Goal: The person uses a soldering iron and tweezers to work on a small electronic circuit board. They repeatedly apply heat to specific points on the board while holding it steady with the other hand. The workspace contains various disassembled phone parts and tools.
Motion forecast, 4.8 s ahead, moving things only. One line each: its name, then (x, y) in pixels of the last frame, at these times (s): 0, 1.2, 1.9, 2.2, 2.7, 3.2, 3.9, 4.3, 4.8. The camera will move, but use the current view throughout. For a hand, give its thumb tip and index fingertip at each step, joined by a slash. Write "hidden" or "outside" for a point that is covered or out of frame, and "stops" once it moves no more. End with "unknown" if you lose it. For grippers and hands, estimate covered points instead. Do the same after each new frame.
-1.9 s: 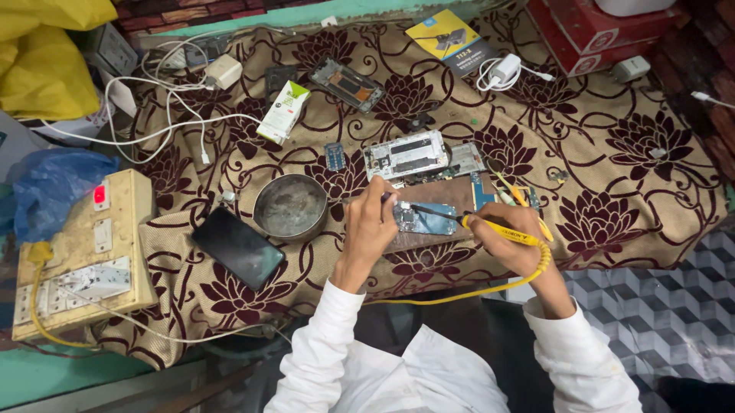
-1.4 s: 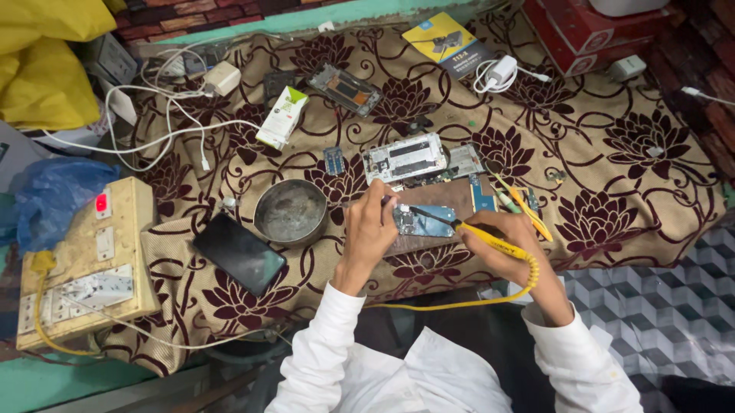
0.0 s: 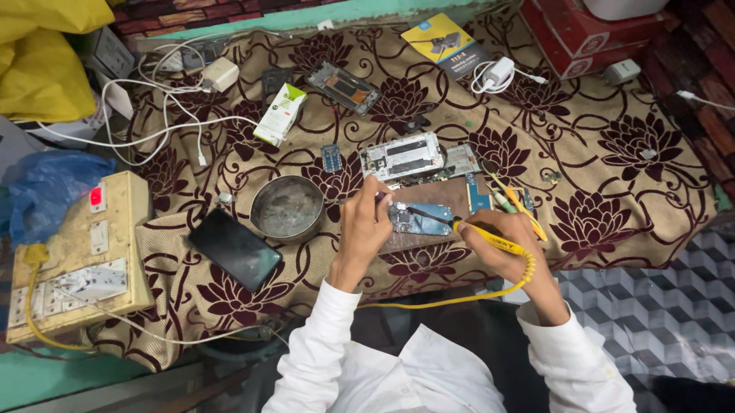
yellow soldering iron: (469, 229) (457, 235) (458, 234) (459, 235) (461, 235) (465, 232) (472, 208) (466, 188) (460, 177)
right hand: (462, 228)/(467, 232) (447, 238)/(452, 235) (448, 236)/(453, 237) (450, 237)/(457, 240) (451, 240)/(455, 233) (456, 232)/(461, 237) (466, 208)/(467, 212) (461, 198)/(462, 194) (454, 182)/(460, 186)

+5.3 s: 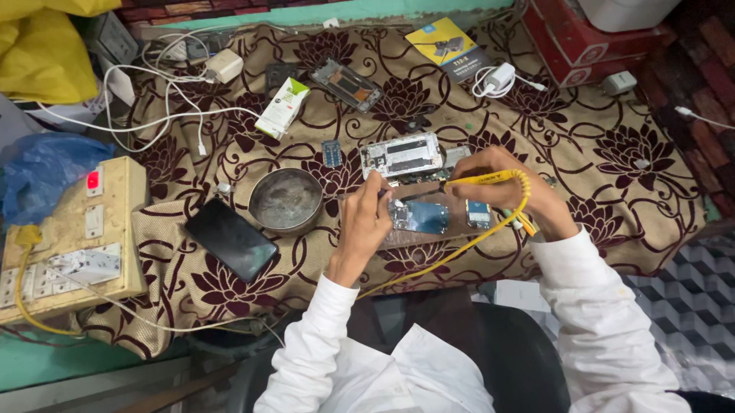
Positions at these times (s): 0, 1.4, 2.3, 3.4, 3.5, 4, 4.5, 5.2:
yellow soldering iron: (462, 182) (461, 186) (477, 193) (473, 191) (472, 191) (494, 209) (477, 230) (474, 228)
right hand: (454, 192)/(452, 187) (458, 198)/(455, 192) (472, 197)/(474, 202) (473, 201)/(467, 196) (472, 203)/(466, 198) (484, 207)/(482, 208) (472, 228)/(473, 234) (468, 229)/(469, 227)

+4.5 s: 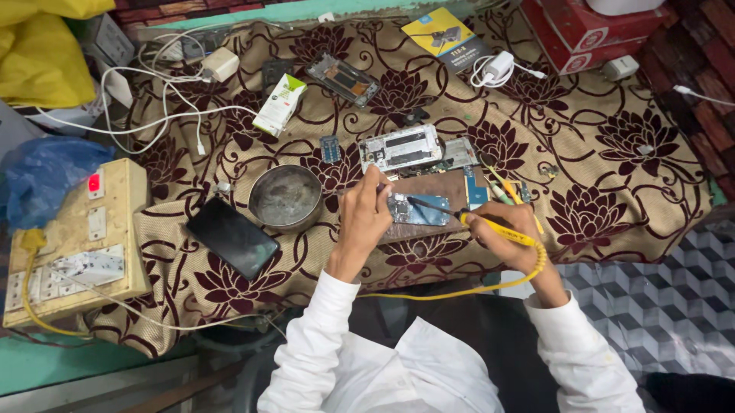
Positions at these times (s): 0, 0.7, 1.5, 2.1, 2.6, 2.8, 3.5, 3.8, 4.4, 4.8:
right hand: (471, 219)/(472, 225) (468, 221)/(469, 219) (462, 223)/(464, 222) (460, 220)/(465, 225) (461, 229)/(459, 223) (459, 228)/(459, 226) (459, 224)/(464, 227) (461, 225)/(464, 224) (459, 231)/(458, 229) (467, 227)/(468, 227)

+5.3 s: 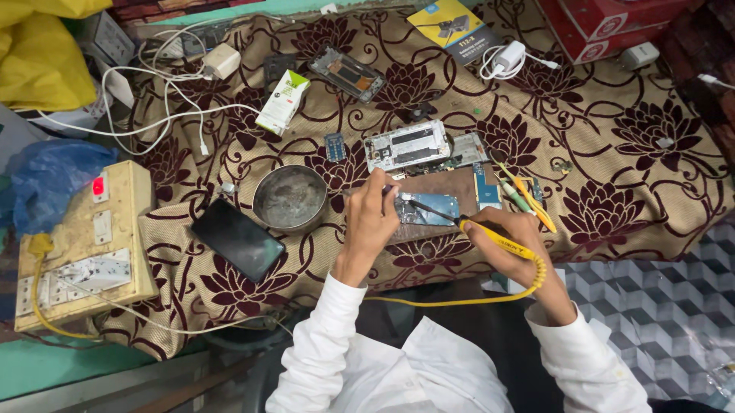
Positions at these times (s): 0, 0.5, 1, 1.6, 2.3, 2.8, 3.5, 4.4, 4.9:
yellow soldering iron: (477, 228) (462, 235) (469, 233) (477, 227) (482, 218) (480, 220) (482, 216) (483, 225) (487, 210)
right hand: (468, 227)/(471, 230) (454, 239)/(455, 234) (462, 231)/(464, 230) (467, 226)/(469, 230) (476, 216)/(476, 224) (472, 221)/(477, 229) (477, 224)/(477, 215) (481, 223)/(479, 227) (489, 204)/(484, 216)

